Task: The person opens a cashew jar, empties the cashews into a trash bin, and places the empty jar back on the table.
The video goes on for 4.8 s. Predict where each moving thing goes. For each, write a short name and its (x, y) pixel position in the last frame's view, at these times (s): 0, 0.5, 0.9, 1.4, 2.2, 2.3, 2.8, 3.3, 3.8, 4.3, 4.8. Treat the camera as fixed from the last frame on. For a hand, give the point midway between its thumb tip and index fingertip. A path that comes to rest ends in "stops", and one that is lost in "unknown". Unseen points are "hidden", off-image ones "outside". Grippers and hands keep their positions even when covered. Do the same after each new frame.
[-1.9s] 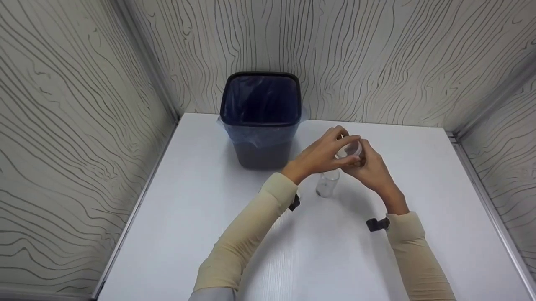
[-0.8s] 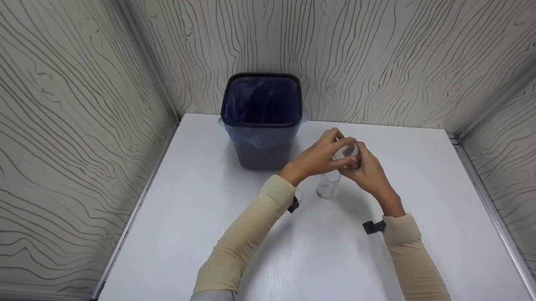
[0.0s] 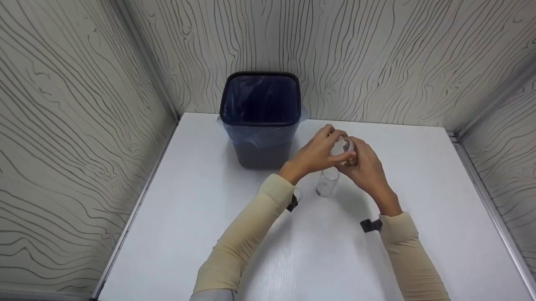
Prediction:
left hand: (357, 155) (355, 154) (356, 150) (354, 147) (345, 159) (345, 158) (345, 158) (345, 154) (345, 153) (343, 147) (339, 157)

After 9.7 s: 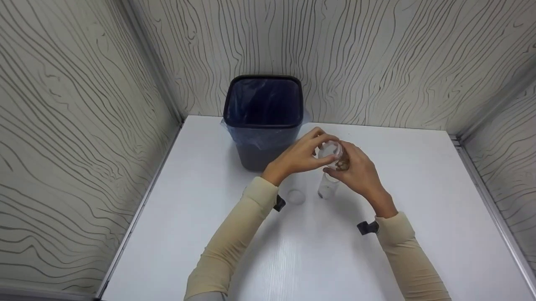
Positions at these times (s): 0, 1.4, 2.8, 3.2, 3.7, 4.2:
left hand: (344, 157) (334, 163) (340, 160) (341, 159) (338, 164) (337, 166)

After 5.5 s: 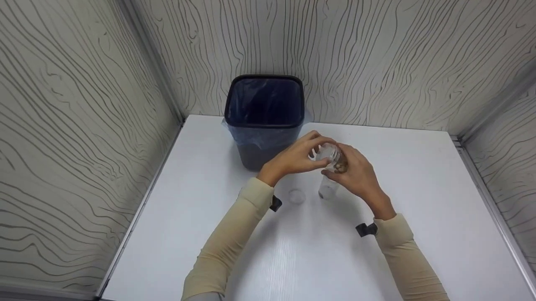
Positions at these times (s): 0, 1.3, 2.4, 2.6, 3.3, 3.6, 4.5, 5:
clear round jar lid: (326, 153) (323, 151) (319, 149) (318, 148) (312, 149) (310, 149) (305, 152) (303, 153)
left hand: (338, 160) (337, 158) (331, 156) (329, 156) (326, 158) (323, 158) (316, 162) (313, 162)

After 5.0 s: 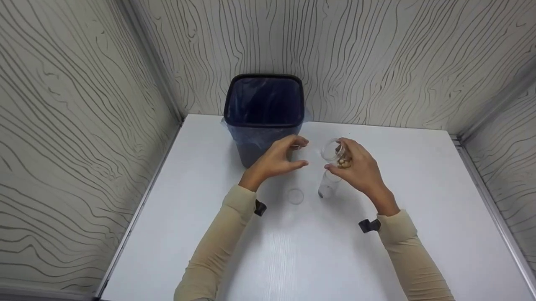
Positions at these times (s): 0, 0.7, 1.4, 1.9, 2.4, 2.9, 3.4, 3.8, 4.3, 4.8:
clear cashew jar: (337, 153) (337, 152) (338, 151) (338, 149) (339, 146) (340, 143) (341, 140) (342, 139) (343, 136) (343, 131)
clear round jar lid: (302, 153) (299, 157) (295, 161) (291, 164) (288, 168) (285, 172) (281, 175) (279, 177) (277, 180) (275, 185)
left hand: (313, 161) (306, 164) (300, 168) (295, 172) (291, 175) (288, 179) (284, 181) (283, 183) (281, 187) (281, 190)
right hand: (339, 161) (339, 160) (340, 158) (340, 157) (341, 155) (342, 152) (343, 148) (344, 148) (345, 144) (345, 139)

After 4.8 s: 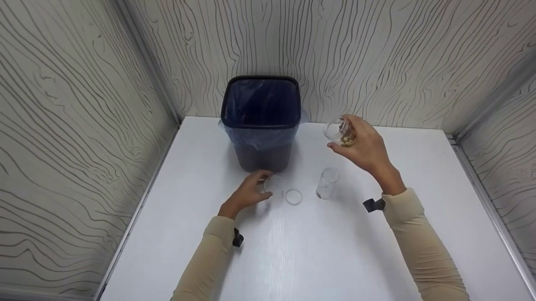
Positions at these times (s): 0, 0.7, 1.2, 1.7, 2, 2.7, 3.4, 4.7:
clear cashew jar: (339, 131) (340, 126) (339, 123) (337, 121) (337, 119) (336, 116) (336, 114) (331, 112)
left hand: (279, 191) (277, 194) (276, 194) (274, 194) (273, 195) (272, 196) (272, 193) (240, 157)
right hand: (342, 139) (343, 134) (342, 132) (339, 128) (340, 127) (338, 124) (338, 123) (334, 121)

